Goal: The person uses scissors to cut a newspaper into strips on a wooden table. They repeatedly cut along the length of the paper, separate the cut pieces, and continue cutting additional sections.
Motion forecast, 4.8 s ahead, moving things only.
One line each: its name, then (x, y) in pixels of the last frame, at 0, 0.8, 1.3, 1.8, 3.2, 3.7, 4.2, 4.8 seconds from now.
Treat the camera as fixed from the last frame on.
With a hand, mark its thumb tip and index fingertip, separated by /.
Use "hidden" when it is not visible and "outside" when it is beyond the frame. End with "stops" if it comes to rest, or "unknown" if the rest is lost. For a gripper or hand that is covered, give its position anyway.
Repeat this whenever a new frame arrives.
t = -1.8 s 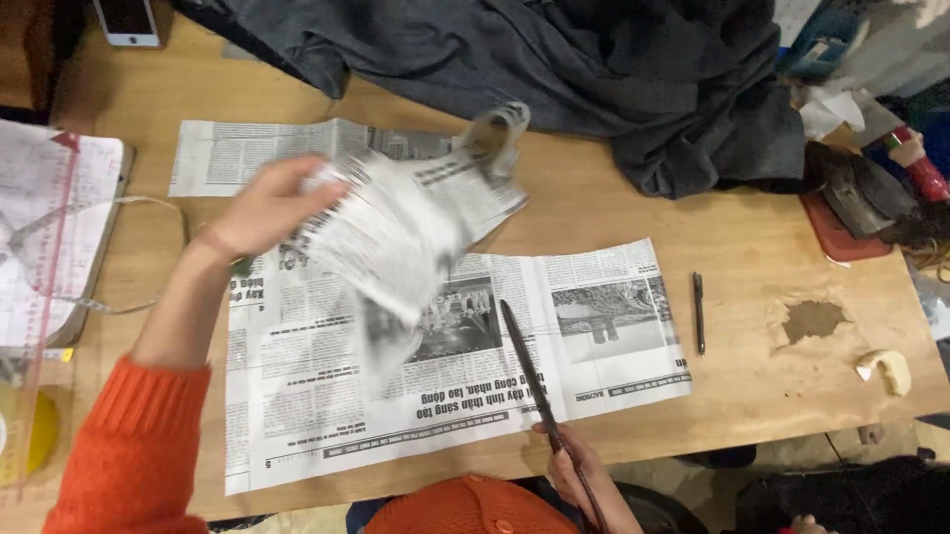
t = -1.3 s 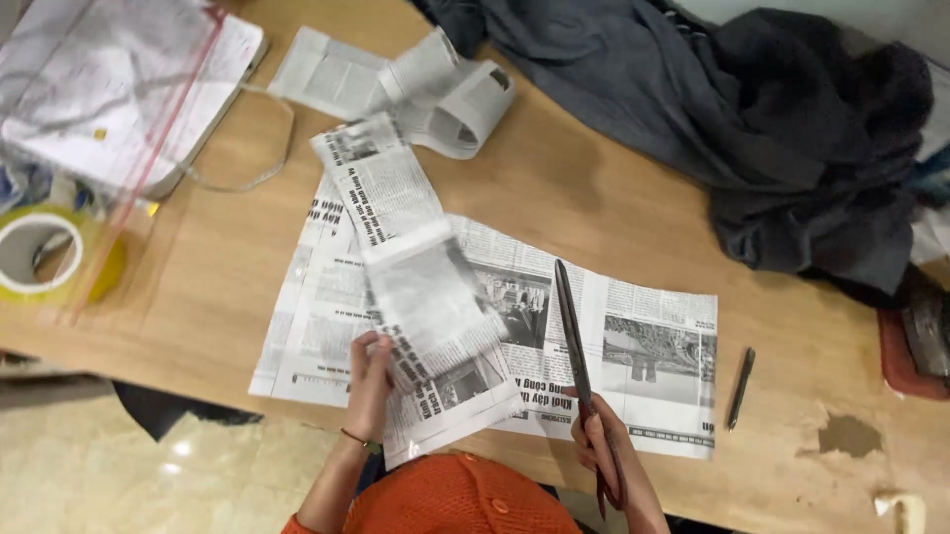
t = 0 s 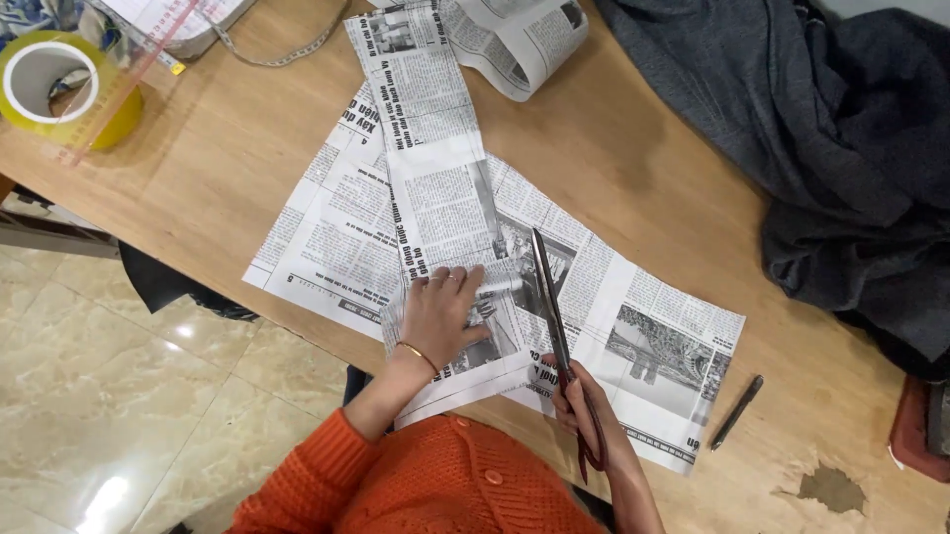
large scissors with dark red handles: (563, 356) (542, 334) (538, 320) (534, 315) (530, 307) (532, 304) (528, 296) (528, 289)
left hand: (494, 331)/(480, 269) (492, 308)/(509, 280) (492, 308)/(511, 281) (492, 309)/(511, 280) (492, 315)/(513, 286) (491, 322)/(513, 293) (491, 326)/(514, 299) (492, 334)/(516, 306)
right hand: (570, 377)/(538, 362) (559, 346)/(529, 340) (549, 333)/(524, 328) (541, 330)/(522, 323) (533, 321)/(514, 315) (535, 318)/(517, 316) (531, 306)/(513, 311) (528, 297)/(511, 300)

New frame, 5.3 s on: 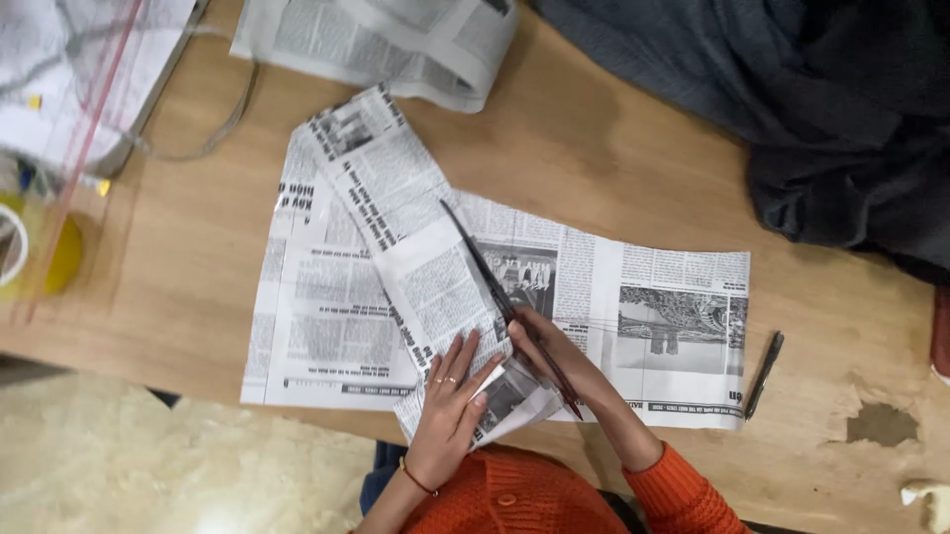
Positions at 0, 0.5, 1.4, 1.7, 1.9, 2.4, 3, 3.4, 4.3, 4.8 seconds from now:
large scissors with dark red handles: (508, 309) (511, 308) (507, 306) (504, 308) (503, 306) (497, 296) (491, 289) (485, 280) (474, 268) (467, 257)
tapered newspaper piece with bold headlines: (430, 270) (439, 274) (433, 285) (430, 286) (431, 287) (433, 288) stops
left hand: (484, 393)/(500, 355) (488, 410)/(505, 368) (436, 413)/(443, 380) (439, 414)/(445, 375) (445, 419)/(455, 380) (450, 427)/(457, 387) (458, 446)/(484, 386) (463, 452)/(491, 396) (471, 454)/(499, 397) (479, 465)/(513, 416)
right hand: (505, 327)/(489, 319) (506, 321)/(493, 322) (504, 314)/(488, 325) (500, 317)/(485, 321) (499, 314)/(483, 320) (494, 311)/(490, 322) (488, 301)/(477, 304) (481, 290)/(471, 297) (470, 273)/(462, 276) (461, 265)/(456, 270)

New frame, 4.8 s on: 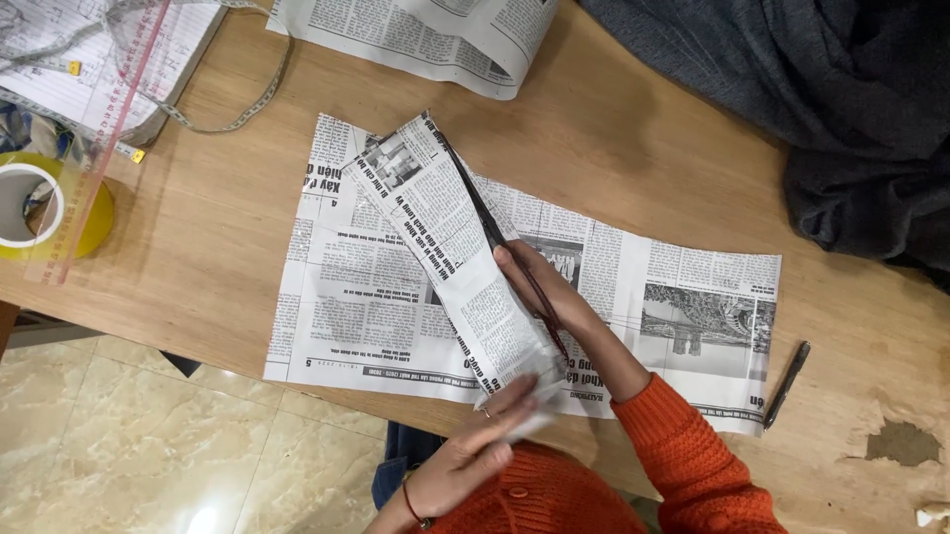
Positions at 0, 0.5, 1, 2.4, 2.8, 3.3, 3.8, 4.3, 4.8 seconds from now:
large scissors with dark red handles: (499, 245) (476, 239) (437, 212) (454, 207) (460, 202) (462, 194) (464, 194) (462, 193) (551, 270)
left hand: (509, 453)/(542, 407) (416, 161)/(409, 129) (417, 159)/(403, 126) (417, 159)/(404, 126) (418, 160)/(404, 126) (418, 160)/(404, 126) (418, 161)/(404, 127) (418, 161)/(405, 128) (413, 161)/(396, 123)
right hand: (495, 252)/(485, 257) (483, 243)/(483, 258) (462, 231)/(461, 246) (479, 212)/(477, 236) (476, 211)/(478, 231) (477, 206)/(482, 224) (475, 205)/(484, 221) (473, 206)/(482, 220) (570, 280)/(548, 288)

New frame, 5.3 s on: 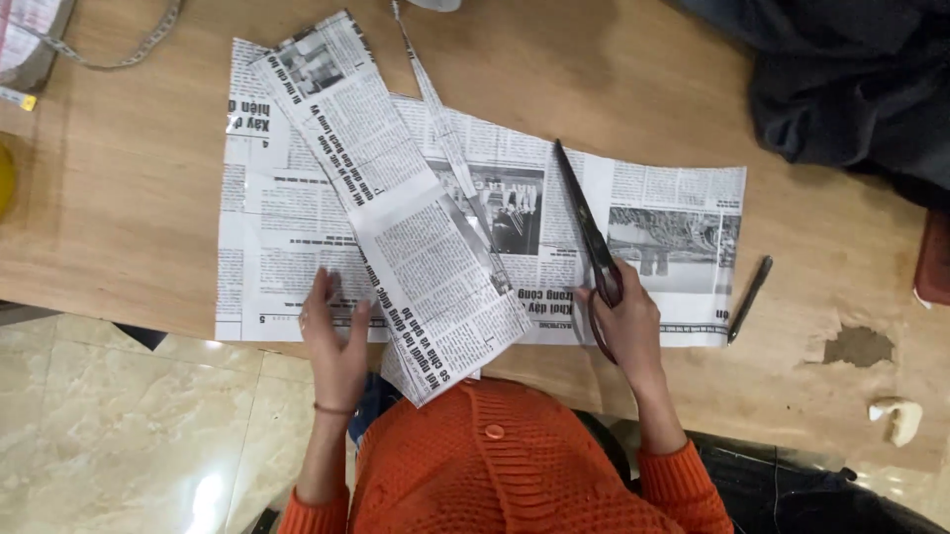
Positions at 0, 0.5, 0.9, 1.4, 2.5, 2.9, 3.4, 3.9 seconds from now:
large scissors with dark red handles: (598, 255) (615, 264) (624, 262) (633, 266) stops
tapered newspaper piece with bold headlines: (404, 215) (415, 210) (435, 221) (410, 213) (393, 228) (353, 189) (447, 205) (360, 225)
left hand: (367, 301)/(323, 265) (408, 267)/(335, 232) (395, 227)/(339, 216) (349, 257)/(314, 228) (274, 276)/(283, 265) (46, 205)/(17, 194) (296, 223)/(292, 173) (147, 120)/(134, 102)
right hand: (578, 291)/(608, 263) (596, 299)/(631, 264) (621, 294)/(643, 258) (442, 244)/(452, 243) (515, 196)/(494, 184) (524, 202)/(521, 206) (619, 206)/(609, 189) (584, 238)/(589, 237)

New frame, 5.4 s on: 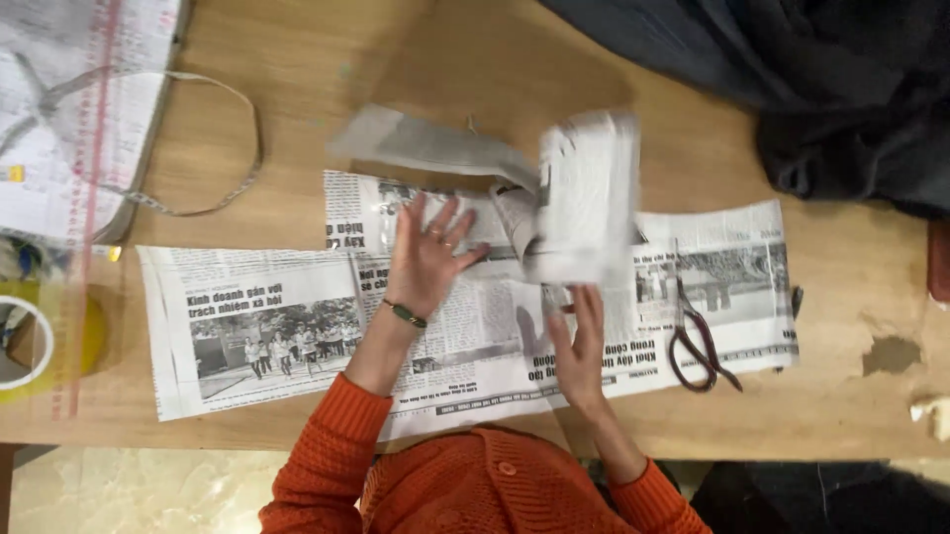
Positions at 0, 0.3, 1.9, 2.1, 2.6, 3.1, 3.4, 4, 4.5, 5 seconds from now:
large scissors with dark red handles: (684, 314) (684, 314) (684, 314) (684, 314) (684, 314) (684, 314) (684, 314) (684, 314) (684, 314) (720, 298)
black pen: (796, 304) (796, 304) (796, 304) (796, 304) (796, 304) (796, 304) (796, 304) (796, 310) (790, 307) (725, 274)
long newspaper strip: (542, 185) (507, 218) hidden hidden (404, 202) stops
left hand: (400, 209)/(426, 193) (370, 187)/(402, 181) unknown
right hand: (557, 316)/(577, 278) (578, 314)/(588, 290) (699, 302)/(706, 288) (703, 317)/(706, 304) (651, 334)/(668, 316) (790, 364)/(812, 355) (787, 371)/(796, 360) (790, 324)/(799, 323) (770, 309)/(776, 300) (690, 296)/(719, 295)

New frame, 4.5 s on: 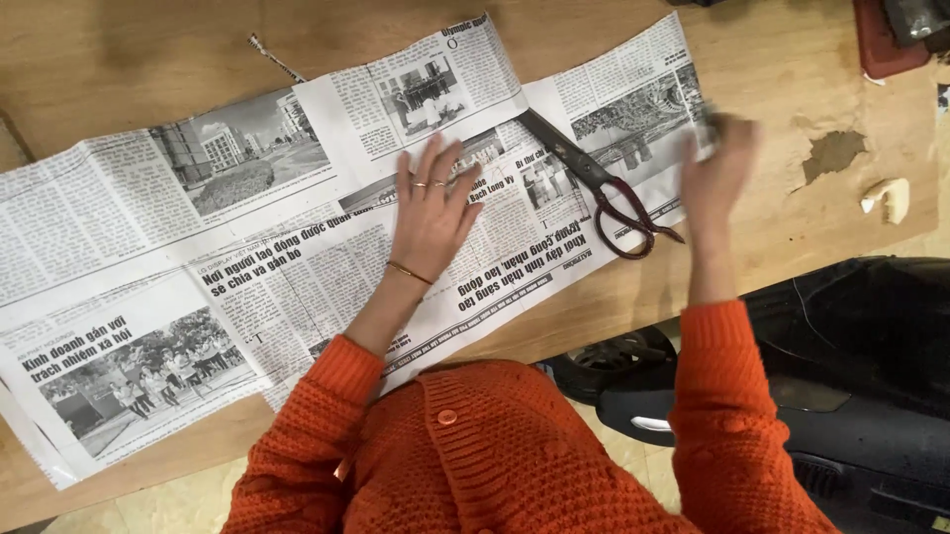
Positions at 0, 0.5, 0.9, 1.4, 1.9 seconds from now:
large scissors with dark red handles: (597, 178) (626, 147) (642, 138) stops
black pen: (710, 131) (630, 117) (569, 106) (593, 116) (618, 239)
long newspaper strip: (237, 160) (237, 160) (237, 160) (261, 159) (319, 361)
left hand: (487, 203)/(480, 170) (484, 202)/(467, 150) (484, 202)/(469, 148) (370, 169)/(371, 105) (384, 439)/(324, 390)
right hand: (693, 141)/(697, 128) (608, 156)/(638, 143) (538, 114)/(566, 96) (561, 110)/(569, 113) (593, 243)/(611, 251)

